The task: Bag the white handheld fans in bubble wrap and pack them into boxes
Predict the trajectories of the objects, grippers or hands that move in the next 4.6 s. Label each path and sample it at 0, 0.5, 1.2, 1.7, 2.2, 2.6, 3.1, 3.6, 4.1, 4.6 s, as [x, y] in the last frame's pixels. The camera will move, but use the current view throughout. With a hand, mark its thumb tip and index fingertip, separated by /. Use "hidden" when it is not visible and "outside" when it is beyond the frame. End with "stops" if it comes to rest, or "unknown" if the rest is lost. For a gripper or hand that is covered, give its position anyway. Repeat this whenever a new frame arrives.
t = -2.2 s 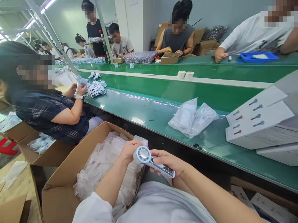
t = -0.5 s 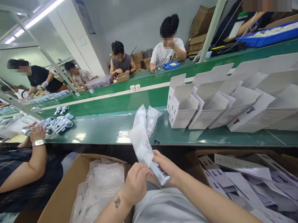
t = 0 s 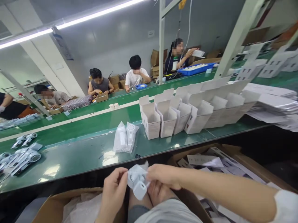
white handheld fan: [138, 183] [156, 142] [147, 101] [151, 110] hidden hidden hidden hidden hidden hidden
bubble wrap bag: [138, 178] [161, 147] [145, 99] [151, 109] [150, 116] [139, 113] hidden hidden hidden hidden
bubble-wrapped white fan: [131, 136] [131, 136] [131, 136] [131, 136] [131, 136] [131, 136] [131, 136] [133, 132] [144, 112] [150, 110]
white product box: [151, 121] [151, 121] [151, 121] [151, 121] [152, 121] [144, 118] [117, 105] [124, 103] stops
white product box: [167, 120] [167, 120] [167, 120] [167, 120] [167, 120] [167, 123] [157, 131] [156, 130] [150, 129] [149, 132]
left hand: [129, 173]/[131, 173] [156, 150]/[142, 124] [138, 95]/[132, 93] [146, 109]/[147, 108] [154, 130]/[153, 119] [135, 118]/[136, 120] [114, 108]/[115, 109] [137, 143]/[132, 136] [134, 124]/[133, 118] [150, 122]/[155, 121]
right hand: [146, 179]/[146, 182] [153, 134]/[153, 139] [162, 118]/[159, 115] [160, 120]/[156, 118] [163, 119]/[158, 116] [175, 120]/[176, 123] [161, 133]/[158, 125] [159, 131]/[158, 123] [156, 131]/[153, 119] [156, 130]/[153, 116]

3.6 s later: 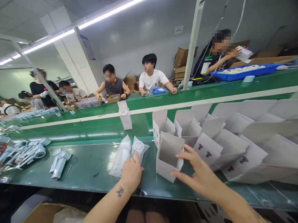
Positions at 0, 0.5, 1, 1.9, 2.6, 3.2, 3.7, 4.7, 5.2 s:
bubble-wrapped white fan: [138, 152] [170, 170] [178, 151] hidden hidden hidden hidden hidden hidden
bubble-wrapped white fan: [121, 157] [121, 157] [121, 157] [121, 157] [121, 157] [108, 156] [134, 154] hidden hidden
white product box: [169, 159] [166, 163] [166, 169] [127, 136] [102, 119] [103, 123] stops
white product box: [215, 149] [215, 149] [215, 149] [184, 141] [150, 145] [150, 159] [143, 170] [81, 121] [87, 122]
left hand: [141, 168]/[136, 155] [134, 158]/[135, 147] [161, 155]/[170, 153] [115, 141]/[120, 141] [104, 122]/[103, 120] [101, 159]/[98, 151] [124, 152]/[133, 147] [82, 126]/[83, 125] [83, 126]/[82, 123]
right hand: [175, 169]/[174, 154] [169, 169]/[167, 148] [169, 167]/[167, 143] [170, 136]/[164, 136] [157, 152]/[157, 134] [155, 167]/[151, 143] [145, 176]/[141, 146] unknown

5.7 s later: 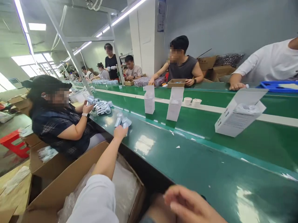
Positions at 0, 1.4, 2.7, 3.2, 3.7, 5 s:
white handheld fan: [126, 125] [137, 211] outside [233, 205] [240, 176] [240, 176]
bubble wrap bag: hidden [126, 180] outside [233, 205] [240, 176] [240, 176]
white handheld fan: [118, 120] [118, 120] [118, 120] [119, 117] [132, 148] outside
left hand: [128, 127]/[125, 130] [114, 187]/[116, 189] outside/[180, 212] [125, 116]/[124, 120] [127, 152]/[125, 158] [111, 213]/[117, 214]
right hand: [172, 197]/[167, 195] [125, 208]/[127, 194] unknown

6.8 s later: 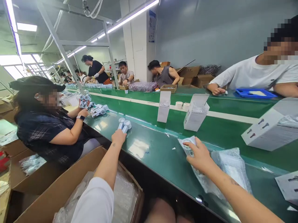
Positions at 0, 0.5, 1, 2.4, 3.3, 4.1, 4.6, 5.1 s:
white handheld fan: [126, 127] [137, 159] [141, 206] outside hidden [176, 153] stops
bubble wrap bag: hidden hidden [123, 196] [122, 197] hidden [176, 154] stops
white handheld fan: [121, 124] [121, 124] [121, 124] [121, 124] [121, 124] [138, 167] [142, 218] outside
left hand: [126, 132]/[123, 131] [134, 170]/[134, 175] [127, 196]/[129, 196] outside [184, 181]/[181, 180] [128, 184]/[129, 188] [123, 200]/[124, 202] [108, 207]/[111, 208]
right hand: [191, 155]/[183, 143] [134, 154]/[132, 157] [134, 199]/[135, 193] [140, 214]/[137, 220] unknown

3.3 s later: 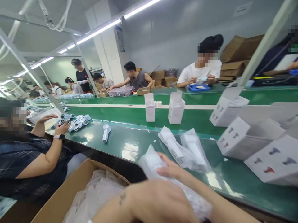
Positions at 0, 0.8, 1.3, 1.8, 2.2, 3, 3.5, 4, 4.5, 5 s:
white product box: [244, 139] [244, 139] [244, 139] [244, 139] [244, 139] [244, 139] outside [269, 176] [297, 179] [275, 174]
white handheld fan: [106, 133] [128, 169] [139, 215] outside [143, 222] outside [230, 191] outside [229, 131] [254, 142]
bubble wrap bag: hidden hidden [112, 207] [106, 204] [112, 204] outside [262, 208] outside [276, 136] outside
left hand: [159, 162]/[157, 163] [121, 187]/[122, 191] [120, 208]/[121, 210] [104, 218]/[107, 219] [124, 218]/[128, 220] [185, 216]/[181, 205] unknown

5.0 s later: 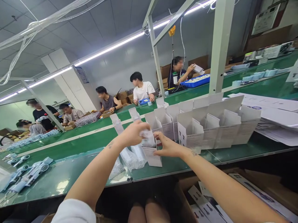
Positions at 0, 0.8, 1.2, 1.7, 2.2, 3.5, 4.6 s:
white product box: [153, 152] [154, 155] [153, 154] [145, 148] [104, 130] [101, 131] [101, 131]
white product box: [190, 133] [190, 133] [190, 133] [181, 137] [157, 140] [143, 150] [145, 150]
white handheld fan: [139, 153] [139, 153] [139, 153] [139, 153] [139, 153] [134, 132] [147, 138]
bubble wrap bag: [139, 153] [139, 153] [139, 153] [139, 153] [139, 153] [134, 132] [147, 138]
white handheld fan: [148, 138] [162, 133] [146, 139] [137, 139] hidden hidden hidden
bubble wrap bag: [148, 138] [162, 133] [146, 137] [137, 138] hidden hidden hidden
left hand: [145, 136]/[150, 131] [150, 151]/[144, 142] [149, 155]/[142, 136] [135, 148]/[135, 151] [102, 131]/[103, 132] [131, 131]/[129, 124] [141, 141]/[144, 139]
right hand: [155, 154]/[153, 139] [152, 139]/[151, 139] [152, 152]/[149, 137] [163, 130]/[161, 127] [157, 140]/[162, 141] [144, 150]/[145, 136] [150, 142]/[144, 132]

